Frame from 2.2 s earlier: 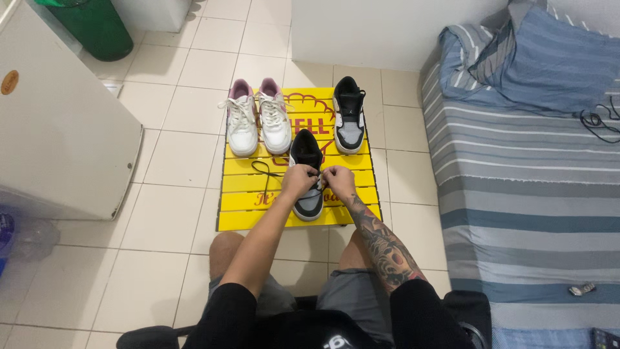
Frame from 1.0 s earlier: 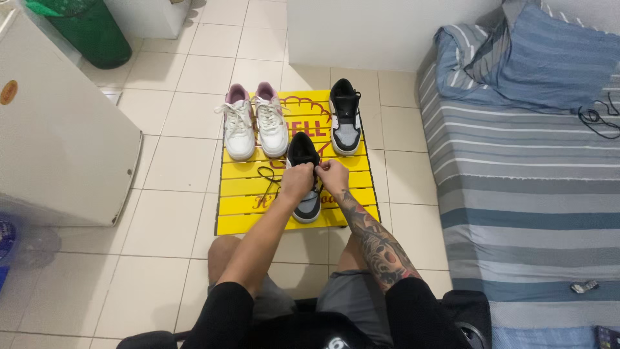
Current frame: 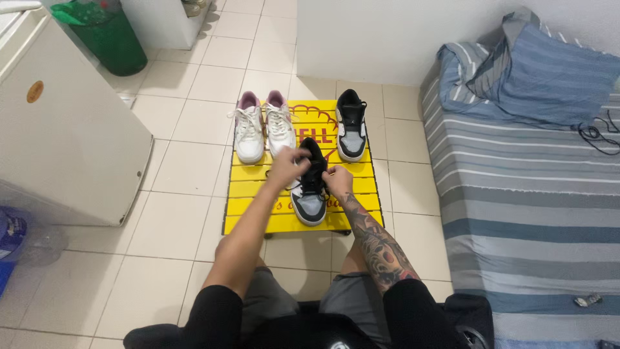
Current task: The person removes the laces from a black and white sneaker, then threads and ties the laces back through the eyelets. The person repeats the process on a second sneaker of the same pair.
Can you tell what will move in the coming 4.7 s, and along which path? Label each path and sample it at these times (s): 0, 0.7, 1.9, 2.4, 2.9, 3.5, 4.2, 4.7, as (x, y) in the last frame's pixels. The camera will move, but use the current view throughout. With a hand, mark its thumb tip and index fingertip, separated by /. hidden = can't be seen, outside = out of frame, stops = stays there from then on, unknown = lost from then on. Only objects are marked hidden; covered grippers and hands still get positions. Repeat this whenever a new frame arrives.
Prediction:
left hand: (309, 162)/(309, 152) (297, 165)/(296, 165) (295, 179)/(294, 171) (285, 174)/(281, 175) (303, 177)/(303, 159) (303, 171)/(307, 161) (309, 168)/(303, 165) (301, 161)/(305, 157)
right hand: (323, 173)/(329, 173) (324, 173)/(328, 173) (352, 139)/(348, 145) (384, 148)/(380, 148) (337, 169)/(348, 156) (318, 188)/(327, 170) (304, 194)/(323, 174) (314, 185)/(323, 179)

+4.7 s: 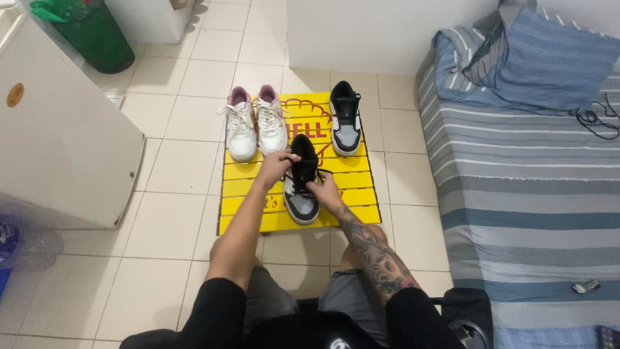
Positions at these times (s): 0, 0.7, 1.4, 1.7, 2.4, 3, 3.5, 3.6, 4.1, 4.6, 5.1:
left hand: (294, 159)/(299, 155) (251, 151)/(246, 153) (254, 145)/(255, 138) (297, 158)/(307, 133) (267, 127)/(269, 122) (295, 181)/(294, 177) stops
right hand: (309, 183)/(318, 176) (377, 123)/(369, 126) (343, 133)/(339, 136) (311, 148)/(307, 144) (360, 110)/(358, 113) (341, 137)/(339, 139) (309, 176)/(308, 172) (312, 175)/(309, 171) (309, 180)/(312, 177) stops

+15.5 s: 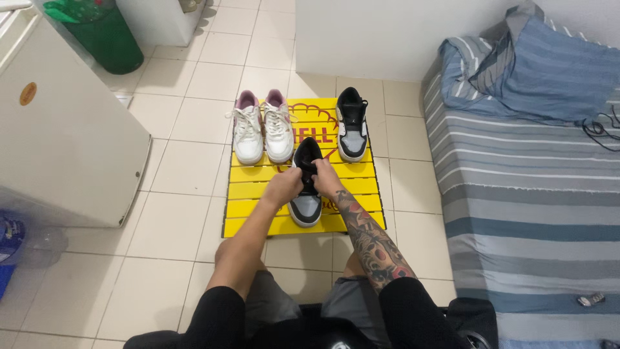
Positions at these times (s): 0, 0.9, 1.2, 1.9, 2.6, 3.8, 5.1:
black shoelace: (307, 178) (289, 165) (293, 166) (286, 168) (279, 181) (293, 189) (308, 190)
left hand: (298, 178)/(297, 177) (271, 146)/(271, 147) (285, 167)/(283, 160) (289, 171)/(289, 174) (256, 174)/(261, 177) (276, 151)/(278, 151) (305, 190)/(302, 189)
right hand: (314, 177)/(313, 164) (286, 169)/(289, 166) (286, 150)/(282, 150) (301, 167)/(281, 145) (321, 173)/(316, 163) (317, 184)/(316, 178) (311, 184)/(316, 182)

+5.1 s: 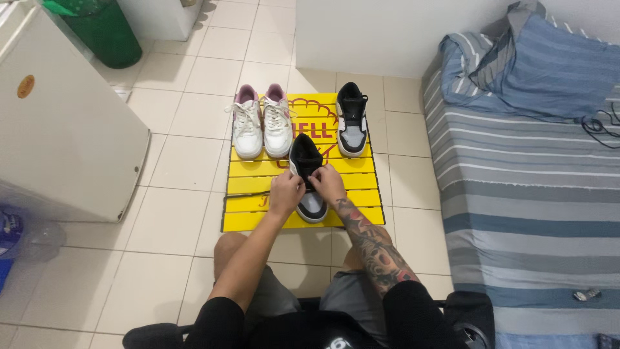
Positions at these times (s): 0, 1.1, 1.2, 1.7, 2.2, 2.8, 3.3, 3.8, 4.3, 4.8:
black shoelace: (306, 184) (305, 181) (308, 179) (316, 173) (316, 175) (315, 174) (313, 176) stops
left hand: (303, 185)/(301, 184) (299, 179)/(297, 179) (300, 178)/(297, 176) (302, 166)/(305, 162) (296, 173)/(308, 163) (299, 174)/(307, 168) (307, 174)/(306, 169) stops
right hand: (309, 178)/(314, 177) (312, 169)/(311, 166) (315, 164)/(314, 161) (324, 149)/(324, 147) (322, 150)/(324, 150) (319, 150)/(323, 151) stops

